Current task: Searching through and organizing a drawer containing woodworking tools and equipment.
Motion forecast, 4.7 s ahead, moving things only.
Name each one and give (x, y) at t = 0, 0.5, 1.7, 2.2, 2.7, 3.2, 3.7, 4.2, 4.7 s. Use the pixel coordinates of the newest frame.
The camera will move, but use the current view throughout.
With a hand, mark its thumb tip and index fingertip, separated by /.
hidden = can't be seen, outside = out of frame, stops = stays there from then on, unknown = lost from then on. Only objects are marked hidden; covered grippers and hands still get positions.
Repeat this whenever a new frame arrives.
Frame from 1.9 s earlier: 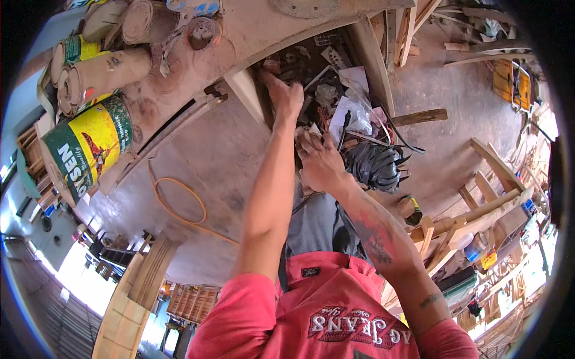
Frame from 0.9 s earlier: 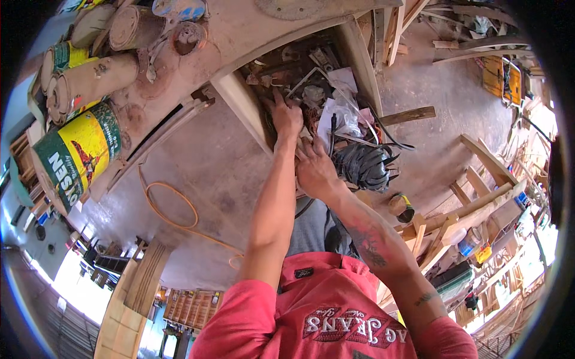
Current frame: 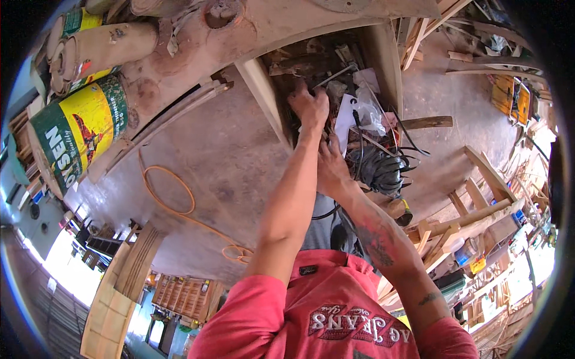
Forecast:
white folded paper: (344, 119) (333, 131) (357, 137) (349, 145) (330, 168) (323, 178) stops
white power strip: (346, 57) (346, 57) (346, 57) (346, 57) (346, 57) (346, 57) (352, 60) (307, 60) (307, 60)
clear plastic bag: (369, 113) (369, 113) hidden hidden hidden (373, 163) stops
left hand: (321, 86)/(305, 72) (358, 132)/(350, 112) (345, 161)/(343, 144) (317, 109)/(311, 112) (320, 72)/(319, 67) (303, 70)/(320, 60) (327, 62)/(333, 57) (291, 80)/(287, 80) (316, 74)/(334, 58)
right hand: (311, 169)/(310, 149) (319, 175)/(315, 155) (345, 87)/(363, 71) (347, 96)/(355, 78) (333, 120)/(331, 99) (323, 131)/(324, 101) (322, 127)/(322, 103) (323, 130)/(323, 102) (321, 133)/(322, 101)

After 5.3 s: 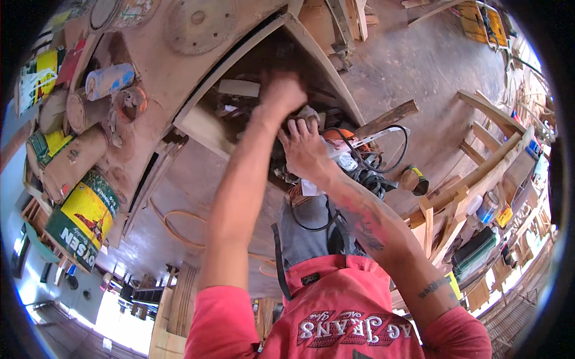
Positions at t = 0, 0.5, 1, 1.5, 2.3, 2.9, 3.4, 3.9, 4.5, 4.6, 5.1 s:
white folded paper: (311, 187) (312, 186) (314, 183) (321, 181) (307, 183) (309, 178) (291, 137) (294, 127) (297, 129) (302, 134) (287, 143)
clear plastic bag: (345, 161) (341, 162) (337, 164) (340, 165) (319, 170) (324, 150) (328, 133) stops
left hand: (298, 90)/(293, 77) (283, 102)/(270, 95) (285, 91)/(276, 95) (258, 90)/(241, 94) (252, 84)/(230, 96) (334, 107)/(322, 89) (285, 150)/(261, 140) (279, 113)/(257, 111) (291, 120)/(269, 115) (291, 120)/(272, 114) (259, 108)/(248, 111)
right hand: (288, 145)/(279, 122) (283, 145)/(276, 122) (290, 146)/(282, 122) (296, 145)/(285, 117) (291, 149)/(280, 120) (293, 141)/(283, 116) (301, 66)/(307, 60) (308, 130)/(304, 119) (314, 137)/(309, 121) (317, 137)/(311, 118) (309, 140)/(304, 118)

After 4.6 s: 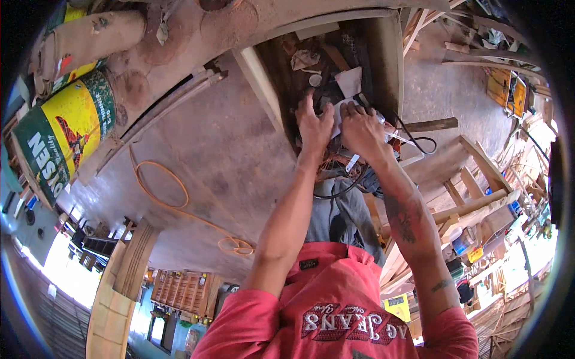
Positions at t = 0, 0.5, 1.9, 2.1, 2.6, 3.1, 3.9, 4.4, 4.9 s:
white folded paper: (337, 117) (321, 120) hidden hidden hidden hidden (359, 121) (359, 121) (357, 116)
left hand: (328, 100)/(308, 88) (294, 78)/(282, 77) (366, 136)/(348, 113) (379, 145)/(366, 119) (402, 146)/(384, 113) (387, 145)/(353, 117) (300, 96)/(299, 92) (297, 118)/(297, 115) (297, 50)/(281, 58)
right hand: (347, 125)/(346, 106) (339, 125)/(340, 103) (329, 77)/(331, 63) (325, 103)/(320, 88) (323, 130)/(310, 115) (329, 158)/(323, 150) (325, 173)/(324, 168) (339, 156)/(336, 141) (351, 150)/(356, 129)

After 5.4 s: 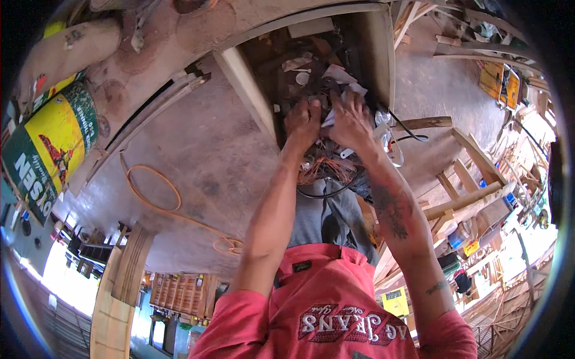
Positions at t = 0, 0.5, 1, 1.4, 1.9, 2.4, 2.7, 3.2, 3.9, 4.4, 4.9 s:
bundle of black rubber strips: (362, 186) (362, 186) (362, 186) (362, 186) (362, 186) (362, 186) (362, 186) (362, 186) (364, 184) (303, 118) (320, 106)
white folded paper: (332, 115) (359, 131) hidden hidden hidden hidden hidden (367, 118) (367, 118) hidden hidden
left hand: (317, 101)/(307, 97) (331, 143)/(319, 120) (340, 146)/(331, 126) (338, 147)/(332, 127) (315, 110)/(304, 104) (316, 79)/(300, 87) (295, 103)/(294, 99) (288, 164)/(273, 156) (332, 177)/(357, 155) (290, 78)/(304, 75) (334, 158)/(343, 156)
right hand: (332, 119)/(338, 90) (341, 91)/(337, 80) (337, 103)/(332, 91) (361, 107)/(365, 97) (362, 113)/(368, 108) (355, 112)/(364, 109) (355, 111)/(361, 101) (426, 161)/(432, 154) (372, 156)/(353, 159) (338, 103)/(306, 109) (330, 129)/(317, 118)

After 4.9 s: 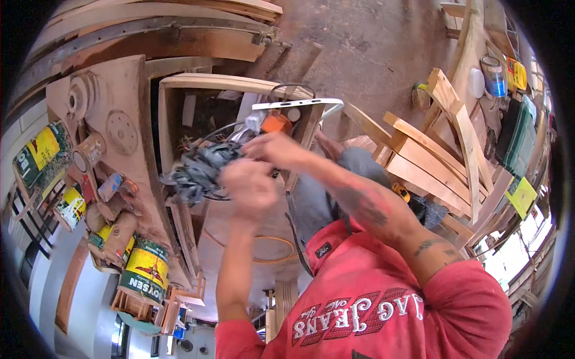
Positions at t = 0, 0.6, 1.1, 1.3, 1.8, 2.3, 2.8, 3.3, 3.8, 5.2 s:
bundle of black rubber strips: (199, 172) (210, 170) (170, 173) (190, 175) (190, 175) (190, 175) (194, 170) (200, 153) (200, 157) (181, 163)
white metal bracket: (298, 104) (298, 104) (287, 102) (291, 103) (263, 108) (218, 106) (232, 114) (245, 115) (246, 113) (236, 148)
orange power tool: (277, 124) (266, 125) (265, 144) (265, 144) (265, 139) (241, 132) (259, 139) stops
wooden-handled file: hidden hidden hidden hidden hidden (222, 86) (222, 86) (222, 86) (222, 86) (173, 146)
clear plastic bag: (253, 122) (253, 122) (253, 122) (253, 122) (235, 124) hidden hidden hidden hidden (225, 125)
left hand: (253, 173)/(253, 167) (256, 152)/(268, 141) (203, 142)/(205, 135) (243, 150)/(243, 146) (256, 138)/(266, 121) (229, 133)/(228, 111) (224, 147)/(220, 128) (195, 157)/(179, 140) (203, 147)/(180, 125) (159, 121)/(173, 131)
right hand: (246, 153)/(240, 153) (297, 124)/(308, 123) (312, 110)/(330, 97) (318, 99)/(325, 85) (290, 109)/(287, 101) (234, 108)/(231, 93) (259, 119)/(253, 91) (274, 133)/(269, 107) (278, 135)/(264, 101) (287, 165)/(267, 142)

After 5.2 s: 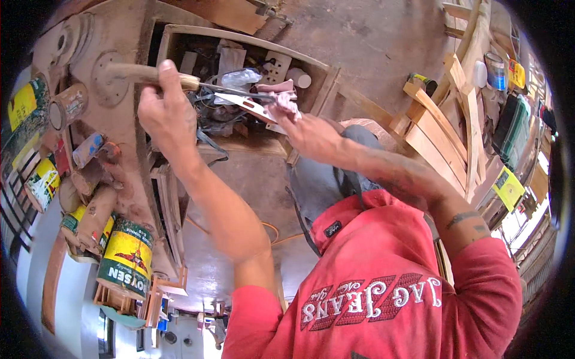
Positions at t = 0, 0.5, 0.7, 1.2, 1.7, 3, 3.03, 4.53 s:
bundle of black rubber strips: (212, 113) (212, 113) (212, 113) (212, 113) (212, 113) (189, 105) stops
white metal bracket: (247, 105) (261, 93) (259, 86) (285, 94) stops
wooden-handled file: (184, 81) (198, 87) (225, 90) (226, 81) (202, 84) stops
wooden drawer: (243, 92) (243, 92) (243, 92) (237, 93) (230, 99) (224, 98) (226, 97) (233, 96)
left hand: (166, 58)/(176, 78) (193, 71)/(187, 101) (219, 76)/(214, 94) (210, 62)/(208, 77) (216, 138)/(188, 151) (222, 97)/(181, 98) (218, 95)/(179, 97) (283, 153)/(280, 159)
right hand: (296, 132)/(276, 106) (298, 116)/(287, 92) (292, 104)/(285, 82) (306, 83)/(297, 67) (315, 69)/(316, 52) (312, 71)/(314, 57) (312, 72)/(314, 58) (325, 75)/(330, 80)

